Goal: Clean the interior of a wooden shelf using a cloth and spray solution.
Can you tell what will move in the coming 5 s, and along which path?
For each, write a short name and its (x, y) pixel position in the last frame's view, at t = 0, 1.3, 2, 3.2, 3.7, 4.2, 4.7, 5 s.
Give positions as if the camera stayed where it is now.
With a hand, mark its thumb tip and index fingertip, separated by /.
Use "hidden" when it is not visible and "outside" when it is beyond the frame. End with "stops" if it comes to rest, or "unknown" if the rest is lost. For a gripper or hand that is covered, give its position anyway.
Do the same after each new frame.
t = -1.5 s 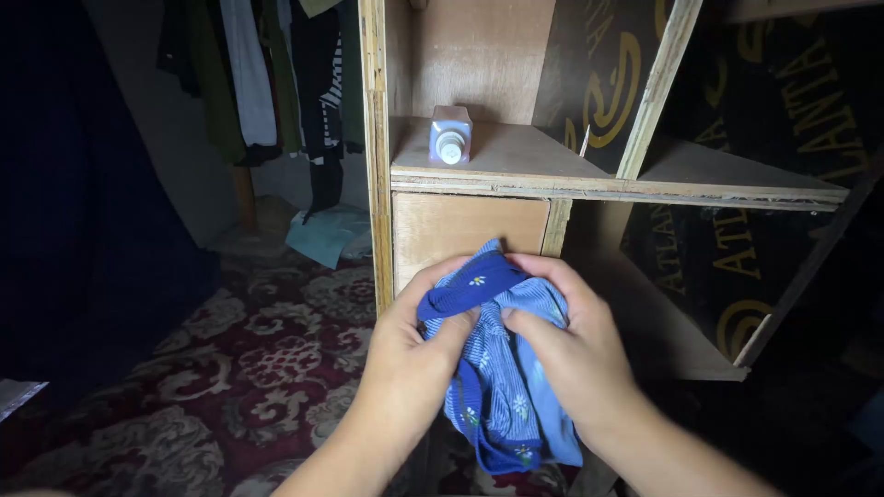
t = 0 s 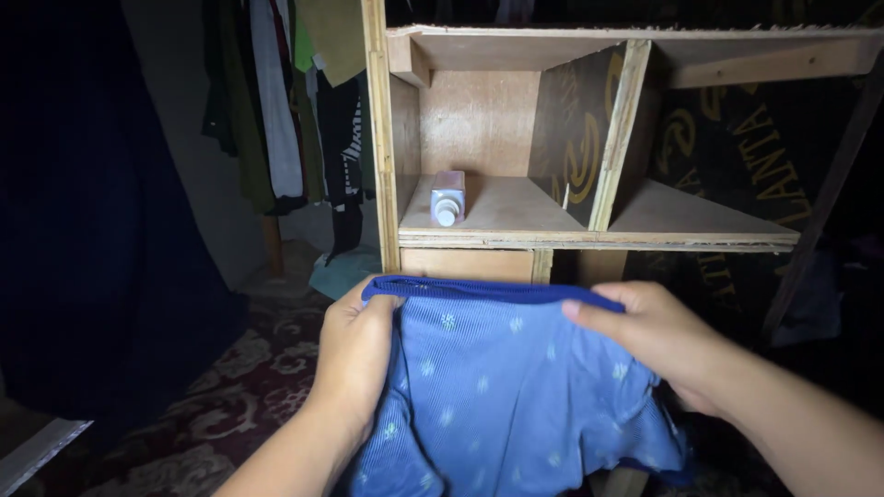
blue patterned cloth: (508, 387) (504, 404) (549, 374) (573, 373) (551, 386) (520, 388) (542, 393) (541, 374)
left hand: (396, 294)/(425, 289) (553, 326)/(568, 311) (496, 309)/(519, 322) (504, 318)/(550, 374) (507, 310)/(503, 333) (501, 336)/(513, 332) (495, 310)/(493, 325) (513, 345)/(504, 290)
right hand: (562, 305)/(555, 318) (560, 414)/(546, 397) (660, 268)/(624, 255) (624, 299)/(567, 283) (588, 344)/(566, 344) (604, 356)/(577, 348) (647, 293)/(610, 313) (582, 367)/(581, 294)

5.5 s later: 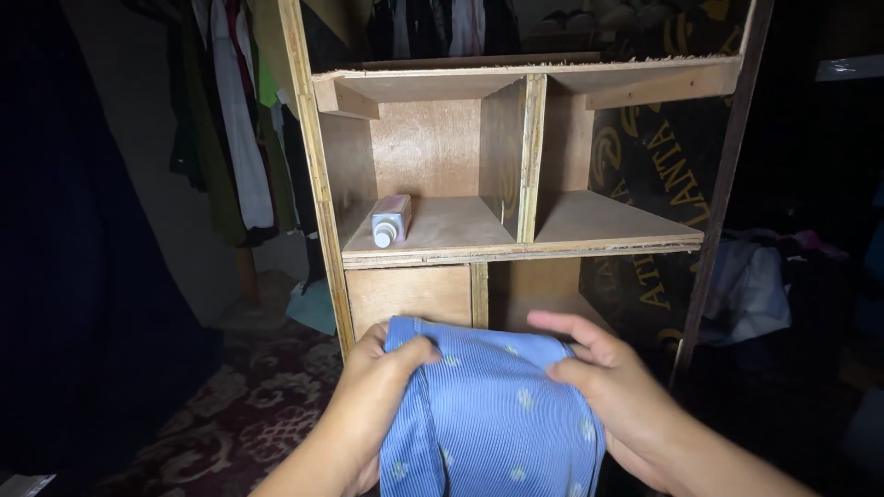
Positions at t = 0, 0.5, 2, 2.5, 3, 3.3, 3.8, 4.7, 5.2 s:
blue patterned cloth: (490, 411) (458, 414) (581, 398) (597, 359) (617, 273) (658, 232) (653, 195) (616, 241) (601, 225)
left hand: (434, 344)/(432, 338) (406, 332)/(424, 337) (621, 453)/(609, 398) (607, 305)/(556, 229) (619, 207)/(565, 153) (585, 221)/(529, 155) (572, 220)/(500, 162) (555, 231)/(511, 220) (557, 224)/(517, 202)
right hand: (544, 368)/(527, 325) (508, 438)/(488, 341) unknown

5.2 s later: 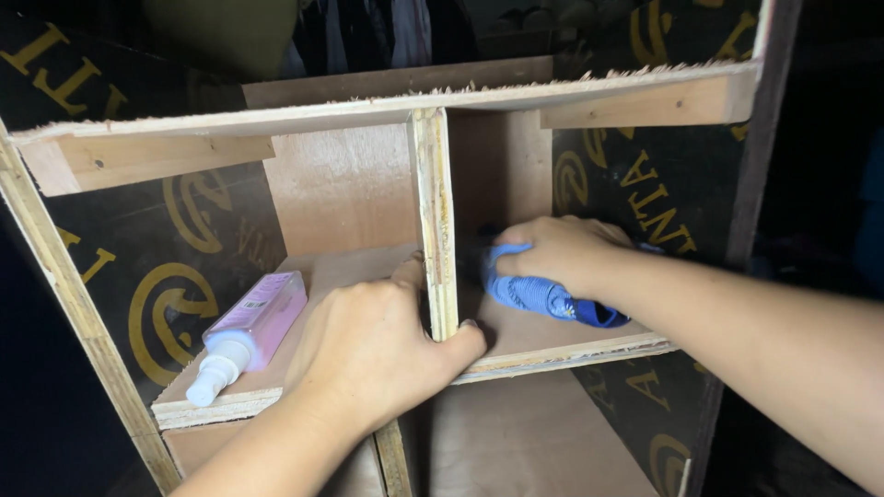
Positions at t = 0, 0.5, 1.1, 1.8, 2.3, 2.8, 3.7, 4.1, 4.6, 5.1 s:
blue patterned cloth: (546, 290) (540, 274) (526, 279) (534, 287) (534, 291) (527, 284) (515, 274) (516, 277) (534, 297) (525, 297)
left hand: (471, 329)/(426, 287) (465, 334)/(418, 288) (461, 332)/(423, 291) (454, 338)/(421, 306) (463, 342)/(424, 299) (463, 334)/(410, 301) (462, 327)/(416, 299) (461, 333)/(413, 289) (462, 336)/(412, 285) (462, 334)/(413, 281)
right hand: (499, 271)/(500, 250) (511, 256)/(521, 244) (487, 258)/(496, 237) (486, 262)/(498, 248) (479, 270)/(496, 261) (493, 269)/(505, 253) (493, 252)/(487, 239) (469, 270)/(485, 252) (495, 283)/(508, 256) (476, 278)/(476, 258)

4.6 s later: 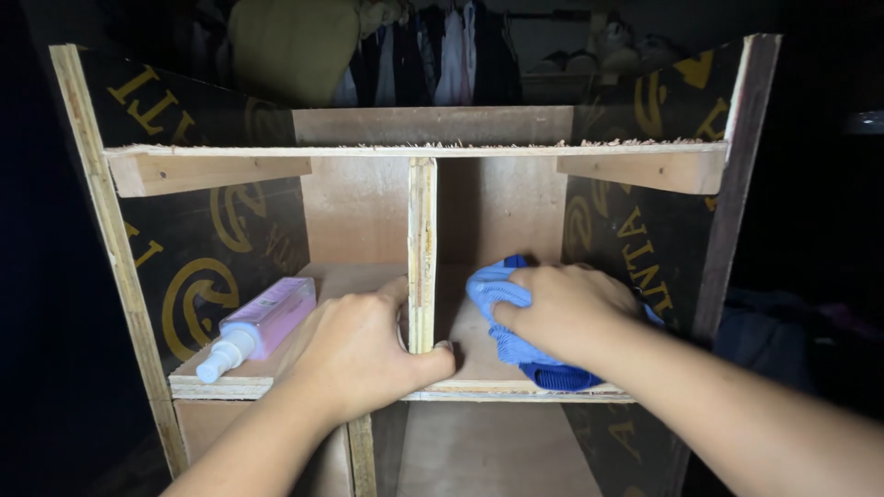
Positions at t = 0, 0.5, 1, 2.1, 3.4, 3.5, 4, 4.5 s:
blue patterned cloth: (532, 329) (522, 327) (534, 295) (509, 332) (515, 321) (517, 322) (515, 333) (536, 347)
right hand: (493, 309)/(513, 286) (477, 303)/(482, 284) (492, 265)/(516, 252) (464, 303)/(478, 286) (445, 287)/(469, 278) (454, 293)/(478, 285) (487, 300)/(498, 289) (487, 317)/(502, 292)

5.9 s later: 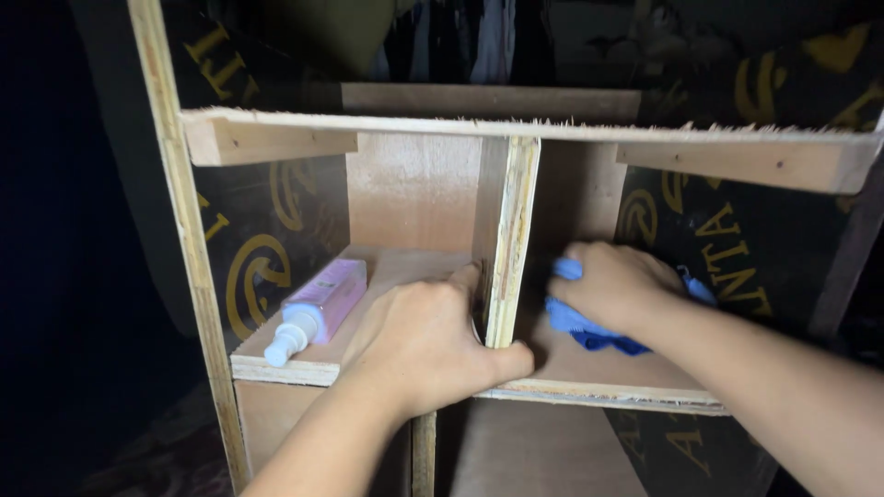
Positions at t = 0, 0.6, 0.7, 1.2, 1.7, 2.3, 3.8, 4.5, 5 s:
blue patterned cloth: (597, 315) (611, 354) (610, 360) (596, 378) (576, 338) (581, 342) (685, 223) (632, 323) (688, 361)
left hand: (519, 360)/(476, 305) (520, 360)/(481, 302) (522, 359)/(481, 303) (521, 354)/(479, 297) (519, 355)/(469, 302) (542, 368)/(473, 303) (522, 359)/(470, 295) (530, 354)/(475, 239) (672, 333)/(660, 304)
right hand: (555, 290)/(571, 271) (555, 315)/(574, 292) (553, 321)/(571, 293) (541, 326)/(554, 309) (544, 301)/(558, 289) (536, 303)/(554, 293) (657, 267)/(644, 259) (581, 268)/(576, 250) (662, 267)/(635, 245)

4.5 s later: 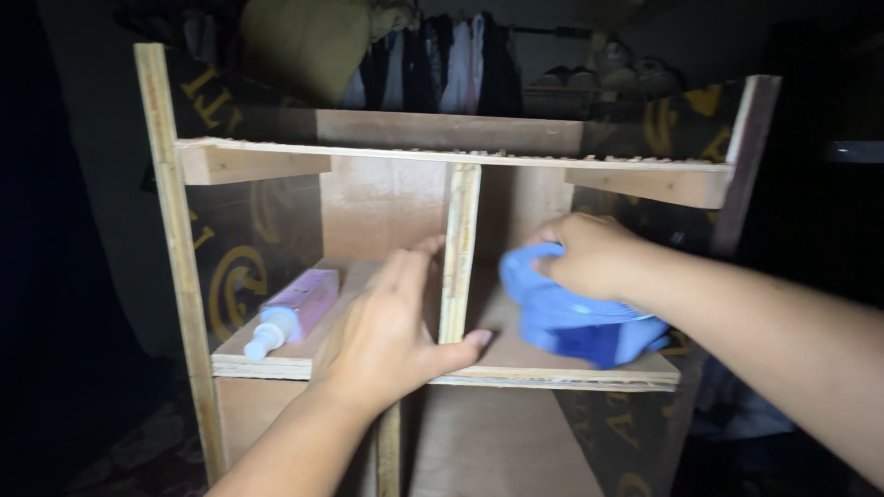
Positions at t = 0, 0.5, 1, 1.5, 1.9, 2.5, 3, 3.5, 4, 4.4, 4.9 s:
blue patterned cloth: (577, 315) (616, 343) (594, 334) (636, 306) (672, 308) (633, 258) (667, 269) (653, 249) (614, 233) (606, 253) (666, 225)
left hand: (481, 341)/(433, 241) (598, 318)/(590, 295) (635, 365)/(601, 306) (637, 301)/(602, 269) (676, 297)/(632, 278) (640, 230)/(614, 237) (695, 261)/(672, 266) (672, 228)/(654, 232) (625, 204)/(617, 205) (611, 239)/(595, 233) (693, 253)/(650, 233)
right hand: (532, 268)/(529, 251) (597, 264)/(576, 246) (671, 290)/(643, 265) (723, 261)/(799, 195) (725, 268)/(721, 258) (711, 283)/(745, 248) (682, 302)/(737, 254) (685, 316)/(684, 298) (679, 310)/(684, 299) (683, 311)/(688, 305) (684, 328)/(693, 290)

